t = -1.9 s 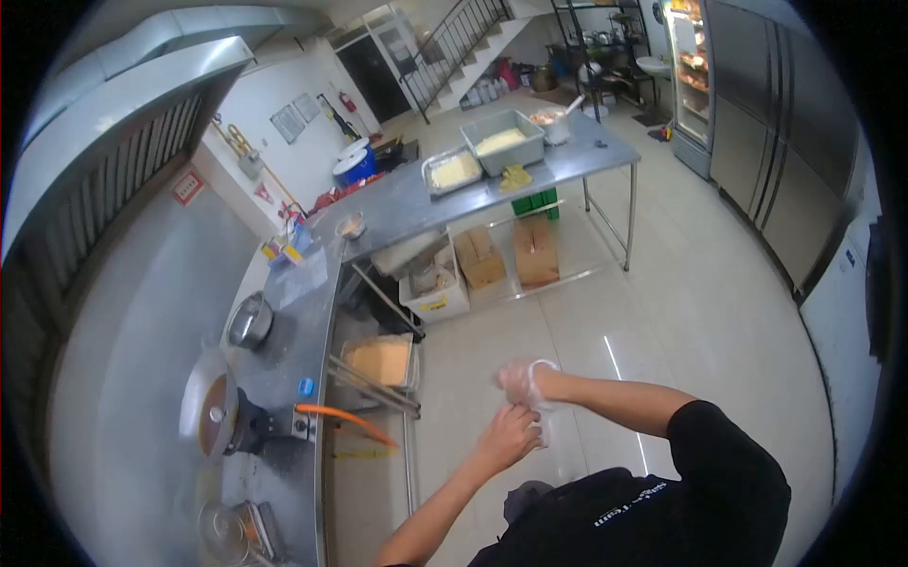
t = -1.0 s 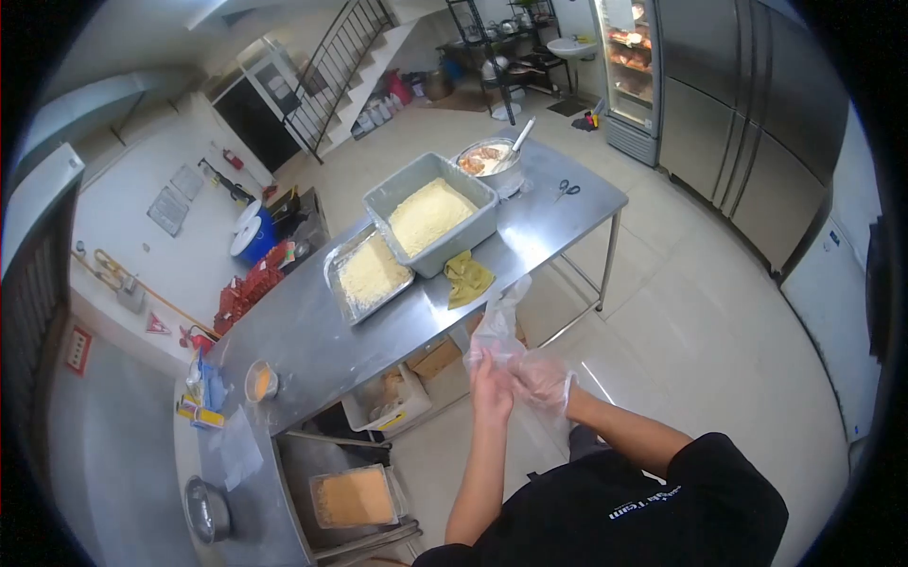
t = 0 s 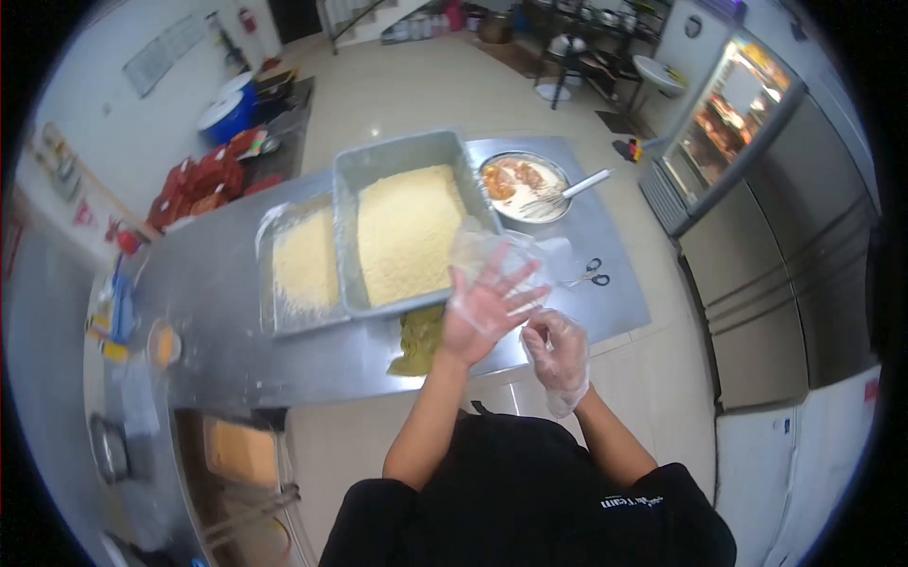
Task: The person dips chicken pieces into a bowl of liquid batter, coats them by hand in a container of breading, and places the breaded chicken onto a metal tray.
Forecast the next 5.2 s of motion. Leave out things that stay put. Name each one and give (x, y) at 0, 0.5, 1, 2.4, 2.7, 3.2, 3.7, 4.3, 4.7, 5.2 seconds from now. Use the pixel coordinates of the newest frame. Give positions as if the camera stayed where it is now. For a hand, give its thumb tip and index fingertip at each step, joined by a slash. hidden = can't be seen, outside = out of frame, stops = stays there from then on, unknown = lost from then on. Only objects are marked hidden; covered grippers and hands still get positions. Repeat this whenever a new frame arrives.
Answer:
yellow-green cloth: (417, 342) (417, 342) (417, 342) (417, 342) (417, 342) (417, 342) (431, 336) (596, 271) (591, 237) (582, 207)
left hand: (451, 264)/(508, 244) (459, 265)/(449, 252) (449, 327)/(430, 316) (401, 295)/(424, 236) (397, 294)/(412, 234) (316, 349)/(324, 337) (446, 336)/(431, 324) (605, 277)/(597, 261) (616, 280)/(610, 254) (563, 327)/(565, 313)
right hand: (524, 332)/(530, 324) (492, 265)/(495, 282) (491, 309)/(493, 321) (498, 343)/(485, 340) (496, 373)/(484, 370) (555, 223)/(556, 230) (550, 214)/(551, 217) (533, 235)/(538, 235) (547, 215)/(543, 225) (548, 216)/(547, 223)

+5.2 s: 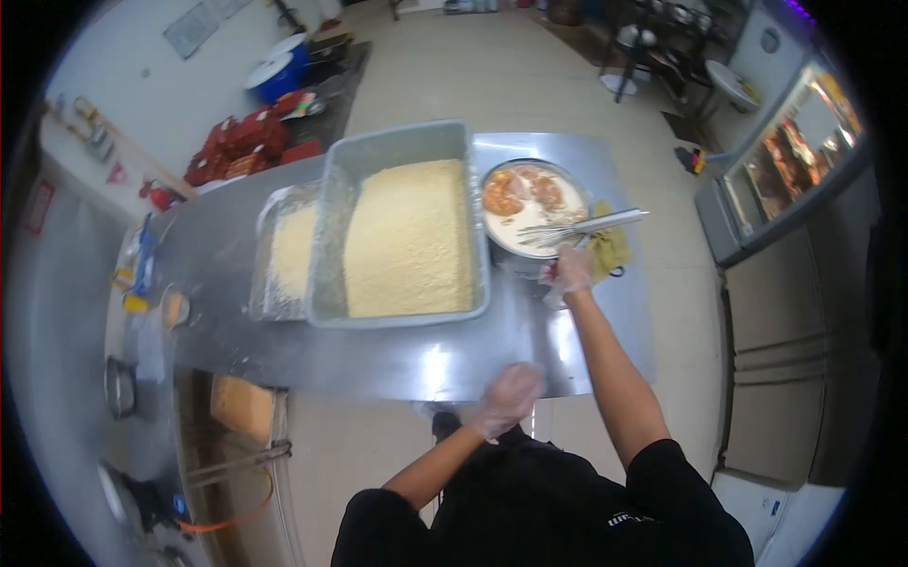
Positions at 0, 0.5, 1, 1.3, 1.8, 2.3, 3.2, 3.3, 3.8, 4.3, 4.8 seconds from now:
round steel batter bowl with whisk: (535, 211) (530, 265) (518, 348) (518, 373) (517, 384) (464, 380) (414, 343) (411, 332) (396, 301) (406, 318) (346, 328)
shallow metal tray with crumbs: (288, 254) (283, 258) (283, 288) (262, 332) (255, 390) (254, 423) (290, 498) (291, 495) (297, 506) (320, 506) (381, 505)
left hand: (534, 389)/(541, 373) (282, 305)/(293, 309) (279, 339)/(283, 339) (266, 391)/(267, 388) (265, 452)/(267, 445) (274, 486)/(273, 475) (326, 560)/(318, 550) (326, 559)/(319, 549) outside/(322, 564) outside outside
right hand: (559, 246)/(555, 254) (564, 307)/(559, 312) (557, 387)/(548, 394) (562, 404)/(554, 410) (567, 412)/(561, 413) (526, 407)/(515, 405) (469, 387)/(460, 389) (469, 368)/(461, 376) (455, 281)/(458, 284) (471, 306)/(473, 299) (576, 496)/(544, 453)

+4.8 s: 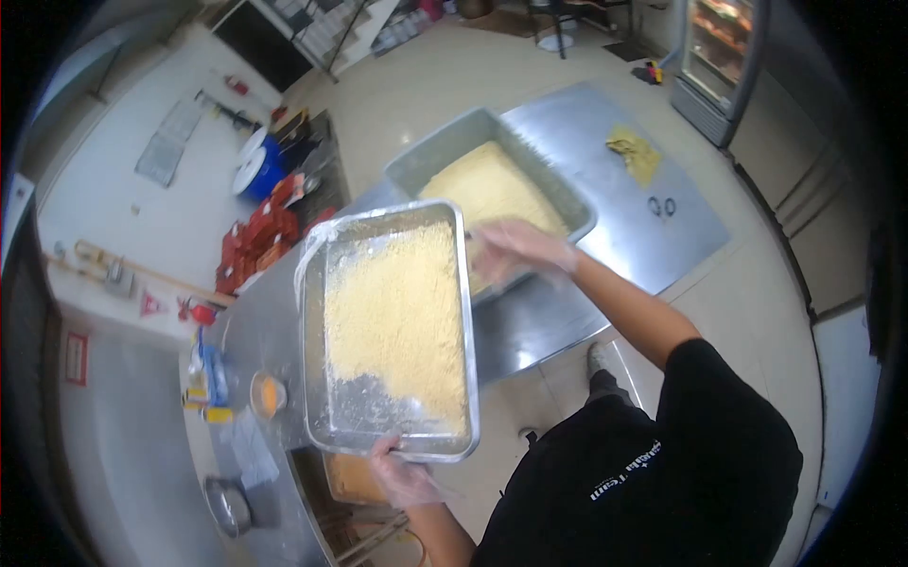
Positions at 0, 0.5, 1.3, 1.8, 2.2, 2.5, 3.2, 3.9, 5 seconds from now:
round steel batter bowl with whisk: (372, 293) (334, 315) stops
shallow metal tray with crumbs: (390, 330) (567, 174) (533, 226) (511, 226) stops
gray plastic tub of breading: (490, 191) (425, 225) (390, 279) (410, 279) (419, 280) stops
left hand: (395, 438)/(384, 423) (467, 296)/(456, 283) (416, 349)/(410, 341) (331, 333)/(331, 328) (325, 329)/(325, 329) (329, 329)/(327, 323) (340, 327)/(336, 324) (329, 319)/(323, 306) (316, 310)/(315, 308)
right hand: (482, 234)/(468, 238) (625, 218)/(623, 180) (569, 201)/(566, 191) (460, 248)/(454, 243) (429, 287)/(409, 270) (427, 285)/(412, 269) (445, 311)/(438, 292) stops

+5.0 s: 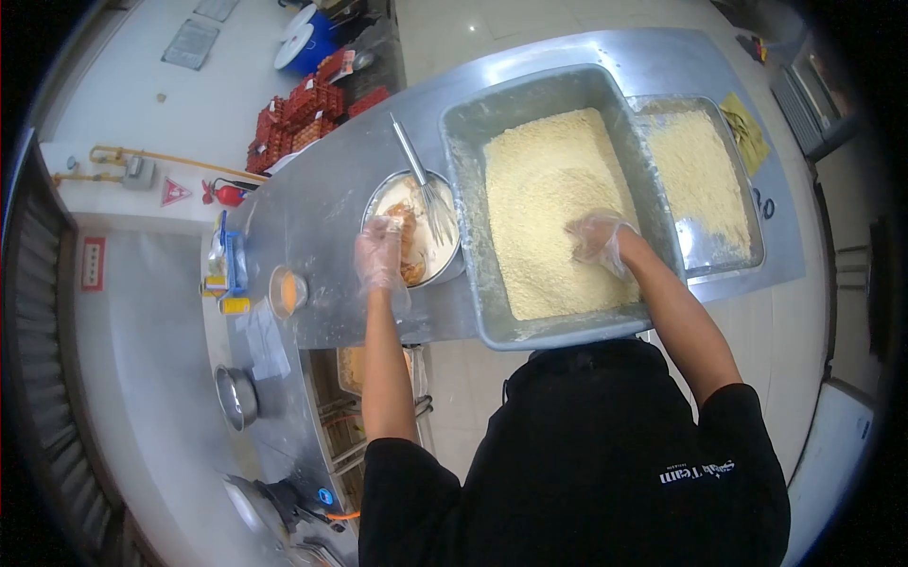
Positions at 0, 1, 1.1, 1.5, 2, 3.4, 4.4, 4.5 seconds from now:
chicken piece: (402, 230) (395, 223) (401, 224) (414, 229) (416, 231) (386, 235) (382, 226) (381, 226)
left hand: (393, 224)/(390, 220) (401, 227)/(389, 216) (415, 235)/(408, 221) (426, 260)/(421, 239) (421, 253)/(415, 236) (373, 242)/(368, 228) (362, 221)/(360, 209) (363, 220)/(360, 208)
right hand: (574, 258)/(572, 233) (575, 254)/(574, 233) (569, 243)/(572, 224) (593, 170)/(582, 173) (609, 273)/(611, 274) (622, 232)/(628, 230) (644, 188)/(630, 158) (642, 185)/(626, 155)

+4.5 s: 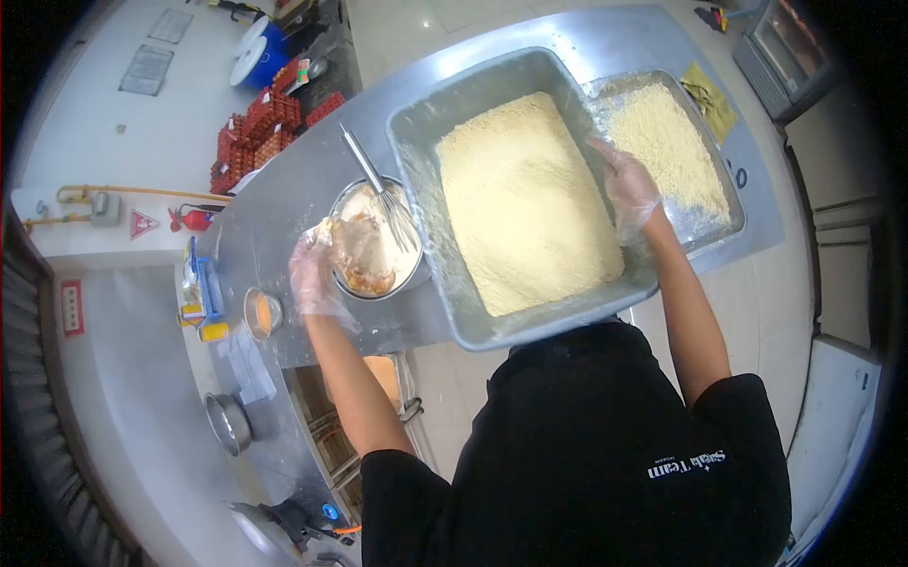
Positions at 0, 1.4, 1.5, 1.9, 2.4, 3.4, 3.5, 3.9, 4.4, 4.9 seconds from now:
chicken piece: (345, 242) (524, 210) (524, 210) hidden hidden (517, 240) (510, 225) (498, 199) (506, 181) (518, 156)
left hand: (325, 238)/(321, 226) (372, 232)/(372, 215) (353, 260)/(352, 244) (360, 250)/(359, 237) stops
right hand: (612, 171)/(592, 141) (496, 152)/(501, 135) (488, 150)/(496, 136) (481, 183)/(490, 160) (511, 220)/(541, 189) (487, 218)/(511, 190) (501, 215)/(516, 181) (534, 242)/(538, 205) (516, 200)/(508, 190) (455, 194)/(454, 150)

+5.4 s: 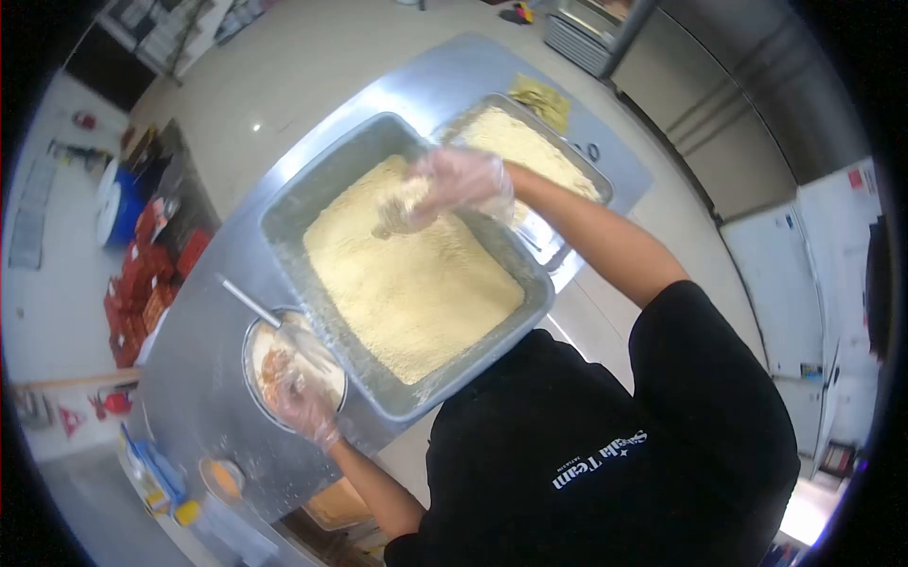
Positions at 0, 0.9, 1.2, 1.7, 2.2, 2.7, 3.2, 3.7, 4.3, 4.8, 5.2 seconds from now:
chicken piece: (404, 207) (547, 235) (548, 235) (548, 235) (548, 235) hidden hidden hidden hidden hidden hidden
chicken piece: hidden hidden (307, 375) (306, 380) (306, 378) (298, 379) (287, 386) (279, 383) stops
left hand: (298, 377)/(293, 366) (318, 398)/(294, 361) (310, 389)/(288, 357) (301, 400)/(283, 375) (300, 390)/(287, 370) (288, 390)/(272, 379) (274, 388)/(262, 376) (287, 386)/(274, 365) (281, 380)/(273, 372) (280, 385)/(272, 373) (263, 389)/(257, 380)
right hand: (414, 220)/(405, 182) (543, 224)/(545, 213) (507, 162)/(518, 137) (541, 209)/(528, 199) (553, 205)/(550, 204) (505, 215)/(498, 193) (540, 179)/(536, 174) (544, 194)/(541, 197) (567, 215)/(565, 216) (557, 220)/(555, 220) (555, 222)/(556, 223)

